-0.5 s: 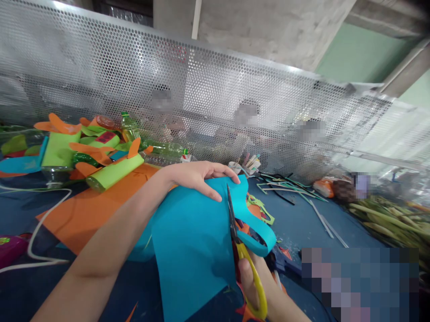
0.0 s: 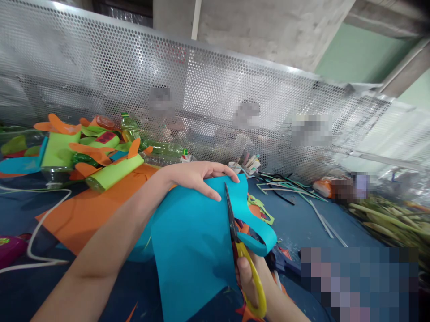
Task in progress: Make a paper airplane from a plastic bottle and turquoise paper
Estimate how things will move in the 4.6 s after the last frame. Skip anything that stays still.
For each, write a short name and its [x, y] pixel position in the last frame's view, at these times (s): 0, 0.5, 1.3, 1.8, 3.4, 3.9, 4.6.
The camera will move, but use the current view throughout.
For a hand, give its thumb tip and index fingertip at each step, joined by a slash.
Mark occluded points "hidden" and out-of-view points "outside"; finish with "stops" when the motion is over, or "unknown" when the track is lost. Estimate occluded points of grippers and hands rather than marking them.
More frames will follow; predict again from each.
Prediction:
turquoise paper sheet: [192, 246] [189, 247] [187, 249] [187, 249] [185, 249] [185, 223] [178, 220]
yellow-handled scissors: hidden [238, 247] [243, 250] [246, 253] [243, 240] [223, 245] [226, 253]
turquoise paper offcut strip: hidden hidden hidden hidden [255, 208] [227, 190] [239, 184]
left hand: [222, 202]/[243, 182] [223, 202]/[244, 183] [226, 215]/[250, 193] [227, 215]/[250, 193] [216, 199]/[234, 178] [205, 173]/[214, 163] [208, 167]/[223, 149]

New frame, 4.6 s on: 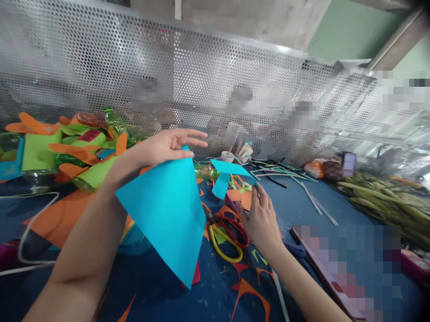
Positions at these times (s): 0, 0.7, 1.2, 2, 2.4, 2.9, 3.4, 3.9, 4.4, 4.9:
turquoise paper sheet: [168, 211] [171, 199] [203, 257] [214, 227] [216, 228] [215, 227] [214, 235] [208, 230] [213, 229] [210, 227]
green plastic bottle: [205, 172] [205, 172] [199, 169] [175, 187] [175, 191] [176, 190] [214, 190] [215, 184] [221, 192] [227, 203]
turquoise paper offcut strip: [230, 172] [261, 205] stops
left hand: [195, 156]/[209, 137] [207, 147]/[218, 132] [192, 172]/[191, 158] [187, 171]/[194, 173] [187, 170]/[199, 175] [189, 181]/[197, 173] [193, 184]/[202, 176] [184, 174]/[198, 185] [187, 181]/[205, 184] [200, 177]/[201, 177]
right hand: [238, 203]/[250, 186] [217, 236]/[213, 200] [217, 236]/[228, 245] [231, 205]/[232, 203] [231, 206]/[233, 203] [231, 206]/[232, 203] [216, 214]/[210, 190] [208, 216]/[209, 179] [208, 220]/[205, 185] [210, 218]/[216, 184]

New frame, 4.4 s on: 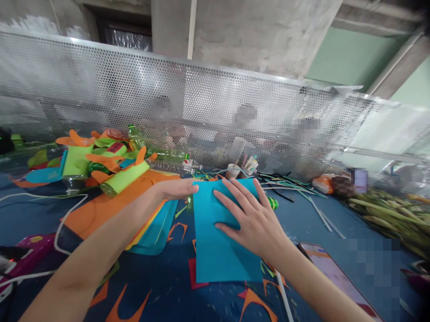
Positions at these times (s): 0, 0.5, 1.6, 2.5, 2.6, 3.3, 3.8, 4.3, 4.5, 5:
turquoise paper sheet: [222, 231] [218, 230] [229, 190] [218, 193] [219, 193] [215, 195] [212, 189] [221, 188] [214, 196] [203, 211]
green plastic bottle: [228, 199] [234, 209] [229, 194] [217, 193] [218, 193] [214, 202] [212, 195] [221, 189] [214, 198] [203, 216]
left hand: [201, 187]/[214, 192] [211, 185]/[212, 186] [233, 197]/[217, 169] [227, 195]/[223, 180] [226, 194]/[221, 179] [219, 183]/[223, 186] [215, 182]/[216, 180] unknown
right hand: [218, 223]/[215, 192] [218, 222]/[224, 192] [228, 190]/[230, 180] [227, 197]/[228, 183] [228, 197]/[230, 187] [238, 185]/[230, 184] [221, 195]/[224, 183] [223, 198]/[233, 184] [220, 208]/[228, 189] [214, 211]/[218, 199]

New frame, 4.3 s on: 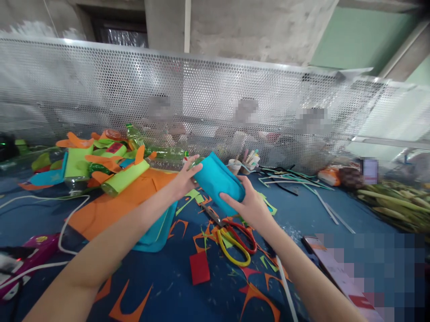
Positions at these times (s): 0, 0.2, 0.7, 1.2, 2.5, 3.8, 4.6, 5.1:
turquoise paper sheet: [219, 183] [213, 192] [203, 208] [200, 213] [196, 220] [200, 219] [205, 223] [202, 224]
green plastic bottle: [219, 185] [213, 194] [203, 213] [200, 216] [196, 221] [201, 220] [208, 223] [204, 225]
right hand: [222, 194]/[232, 179] [219, 204]/[227, 185] [213, 207]/[218, 195] [211, 212]/[217, 208] [216, 218]/[206, 218] [242, 235]/[231, 223] [244, 232]/[237, 213] [230, 226]/[231, 214]

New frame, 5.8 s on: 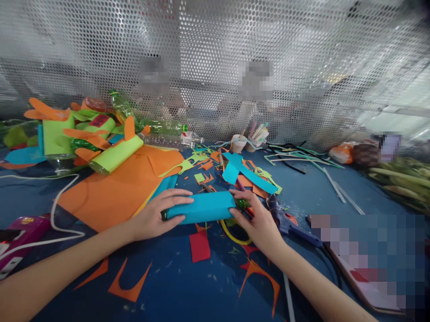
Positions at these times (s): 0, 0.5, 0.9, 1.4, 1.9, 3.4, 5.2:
blue hot glue gun: [286, 224] [286, 224] [286, 224] [286, 224] [286, 224] [286, 224] [294, 221]
left hand: [183, 215]/[193, 202] [182, 215]/[193, 200] [183, 218]/[188, 197] [178, 207]/[189, 197] [181, 204]/[190, 200] [181, 202]/[189, 198] [184, 214]/[191, 198]

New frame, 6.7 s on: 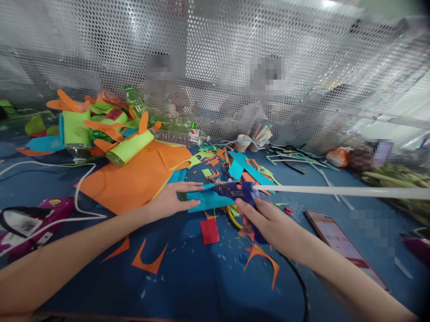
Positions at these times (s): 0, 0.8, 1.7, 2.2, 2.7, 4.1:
turquoise paper sheet: [207, 199] [214, 197] [214, 196] [206, 200] [201, 202] [215, 196]
blue hot glue gun: [243, 197] [272, 194] [273, 195] [231, 202] [220, 202] [297, 205]
right hand: [236, 199]/[238, 215] [262, 197]/[275, 220] [264, 197]/[280, 221] [225, 208]/[235, 228] [214, 208]/[224, 228] [290, 217]/[289, 214]

